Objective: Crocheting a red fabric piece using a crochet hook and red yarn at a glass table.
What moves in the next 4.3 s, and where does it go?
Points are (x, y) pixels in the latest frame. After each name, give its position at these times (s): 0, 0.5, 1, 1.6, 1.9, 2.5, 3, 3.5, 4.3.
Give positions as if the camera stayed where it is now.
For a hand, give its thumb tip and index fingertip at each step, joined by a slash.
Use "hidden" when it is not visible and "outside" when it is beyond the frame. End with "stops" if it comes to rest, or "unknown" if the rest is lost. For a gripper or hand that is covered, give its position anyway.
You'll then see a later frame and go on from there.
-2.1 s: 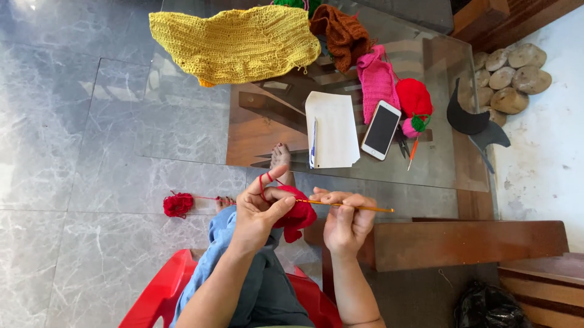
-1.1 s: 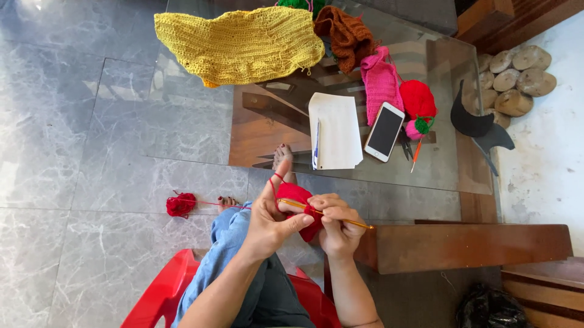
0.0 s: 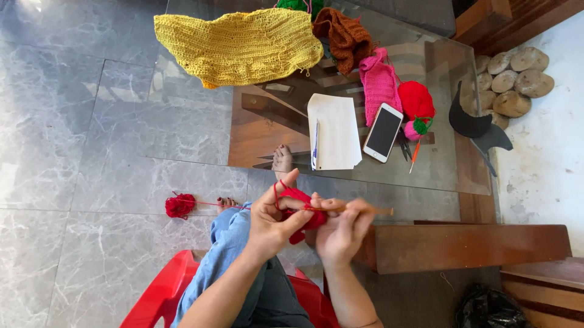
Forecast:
orange-gold crochet hook: (349, 210) (317, 205) (351, 206) (328, 209) (328, 209) (353, 210) (335, 209) (332, 203) (349, 207)
left hand: (311, 213)/(294, 171) (309, 212)/(278, 163) (300, 210)/(288, 169) (310, 211)/(285, 166) (306, 211)/(278, 162) (302, 212)/(286, 166) (308, 210)/(279, 165) (311, 206)/(279, 162) (302, 202)/(274, 162)
right hand: (354, 211)/(352, 210) (321, 212)/(318, 213) (360, 207)/(355, 205) (322, 212)/(324, 209) (324, 209)/(322, 208) (354, 211)/(353, 210) (333, 209)/(333, 210) (336, 204)/(335, 204) (350, 208)/(351, 207)

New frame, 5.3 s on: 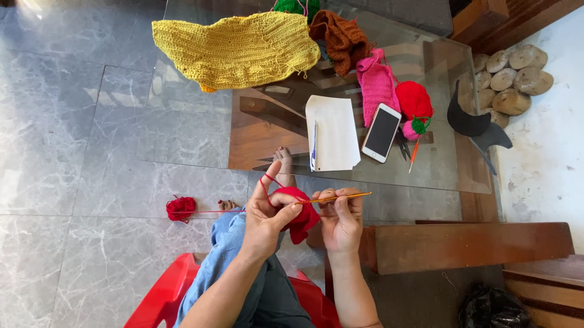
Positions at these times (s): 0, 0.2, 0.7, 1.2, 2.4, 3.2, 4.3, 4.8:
orange-gold crochet hook: (335, 199) (338, 197) (345, 204) (356, 201) (350, 203) (349, 205) stops
left hand: (302, 207)/(275, 163) (298, 205)/(277, 164) (292, 204)/(281, 170) (295, 200)/(274, 163) (296, 200)/(285, 170) (296, 201)/(288, 173) (289, 193)/(295, 184) (289, 194)/(296, 185)
right hand: (342, 199)/(339, 195) (344, 197)/(342, 195) (347, 207)/(348, 206) (363, 203)/(361, 202) (358, 202)/(356, 202) (352, 205)/(351, 204) stops

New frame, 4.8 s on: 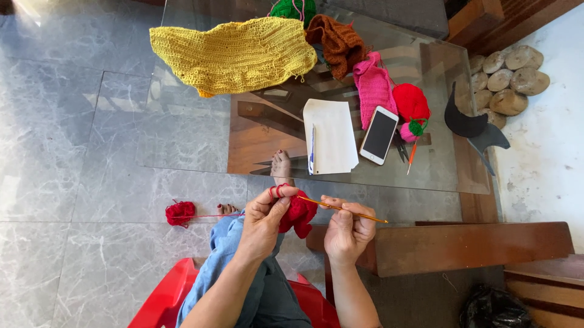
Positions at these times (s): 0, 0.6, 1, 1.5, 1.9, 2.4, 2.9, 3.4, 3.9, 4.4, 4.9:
orange-gold crochet hook: (343, 210) (348, 214) (313, 211) (357, 212) (347, 217) (345, 215) (348, 217) (316, 215) (315, 217) (324, 215) (362, 220)
red crocheted fabric piece: (299, 212) (296, 208) (296, 214) (300, 215) (300, 220) (299, 219) (299, 217) (298, 218) (300, 218) (298, 219) (301, 225)
left hand: (287, 197)/(293, 188) (286, 194)/(289, 196) (288, 203)/(292, 195) (295, 206)/(294, 196) (293, 206)/(291, 196) (293, 205)/(292, 196) (292, 205)/(292, 195) (302, 209)/(297, 190) (308, 216)/(300, 193) (302, 211)/(299, 200) (296, 212)/(297, 199)
right hand: (347, 210)/(345, 208) (356, 214)/(351, 214) (311, 211)/(309, 213) (365, 213)/(359, 211) (354, 219)/(350, 216) (352, 217)/(348, 213) (356, 219)/(351, 216) (308, 209)/(300, 205) (309, 208)/(307, 209) (313, 201)/(309, 202) (355, 218)/(336, 212)

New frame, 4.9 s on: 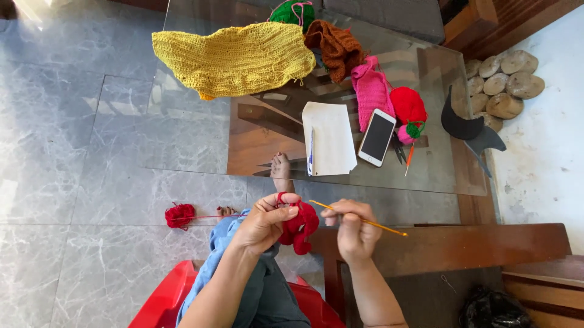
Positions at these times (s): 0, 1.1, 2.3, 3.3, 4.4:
orange-gold crochet hook: (359, 218) (343, 216) (338, 224) (317, 231) (326, 216)
red crocheted fabric piece: (299, 224) (299, 217) (300, 213) (285, 207) (295, 209)
left hand: (294, 211)/(295, 199) (279, 197)/(235, 164) (306, 220)/(293, 178) (301, 211)/(281, 172) (305, 213)/(284, 176)
right hand: (352, 216)/(334, 210) (333, 208)/(323, 202) (309, 212)/(318, 206) (299, 228)/(302, 217) (315, 216)/(310, 209)

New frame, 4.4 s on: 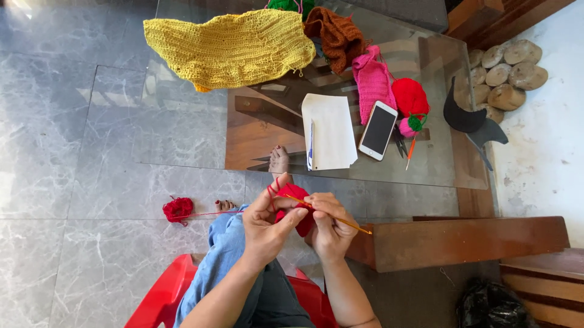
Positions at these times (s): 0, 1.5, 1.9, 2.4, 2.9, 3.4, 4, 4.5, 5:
orange-gold crochet hook: (328, 214) (350, 228) (344, 214) (338, 218) (334, 224) (349, 211) (353, 218) stops
red crocheted fabric piece: (297, 207) (296, 216) (300, 219) (300, 216) (299, 219) stops
left hand: (307, 211)/(285, 173) (299, 215)/(290, 181) (303, 218)/(292, 187) (309, 216)/(263, 163) (305, 223)/(271, 169) (300, 223)/(267, 166) (304, 224)/(277, 168) (301, 224)/(282, 167) (300, 224)/(275, 163)
right hand: (318, 214)/(312, 207) (350, 231)/(337, 222) (355, 216)/(338, 213) (340, 221)/(324, 214) (322, 223)/(316, 213) (353, 213)/(340, 210) (350, 218)/(339, 215) stops

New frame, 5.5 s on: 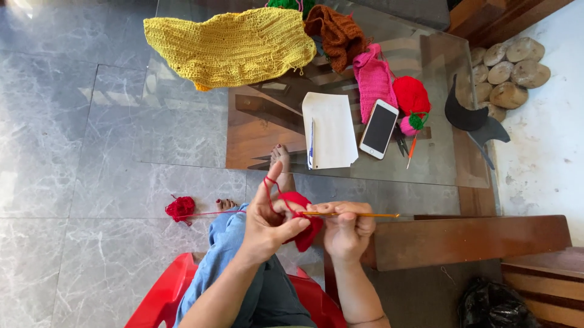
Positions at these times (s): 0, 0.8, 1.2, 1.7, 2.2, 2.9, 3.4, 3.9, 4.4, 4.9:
orange-gold crochet hook: (349, 215) (322, 226) (331, 210) (350, 210) (354, 210) (335, 215) (332, 203) (349, 218) (324, 233) (347, 223)
red crocheted fabric piece: (302, 220) (294, 208) (301, 218) (302, 217) (300, 223) (300, 212) stops
left hand: (308, 225)/(275, 165) (312, 221)/(269, 168) (306, 223)/(273, 166) (307, 219)/(274, 162) (301, 222)/(290, 170) (308, 219)/(289, 168) (299, 216)/(291, 175) (300, 211)/(285, 170) (309, 214)/(293, 174) (305, 218)/(289, 174)
right hand: (354, 215)/(342, 213) (306, 227)/(311, 220) (335, 211)/(326, 209) (355, 210)/(346, 206) (358, 210)/(349, 209) (331, 214)/(328, 212) (345, 201)/(335, 200) (346, 220)/(337, 216) (310, 235)/(314, 228) (351, 229)/(333, 221)

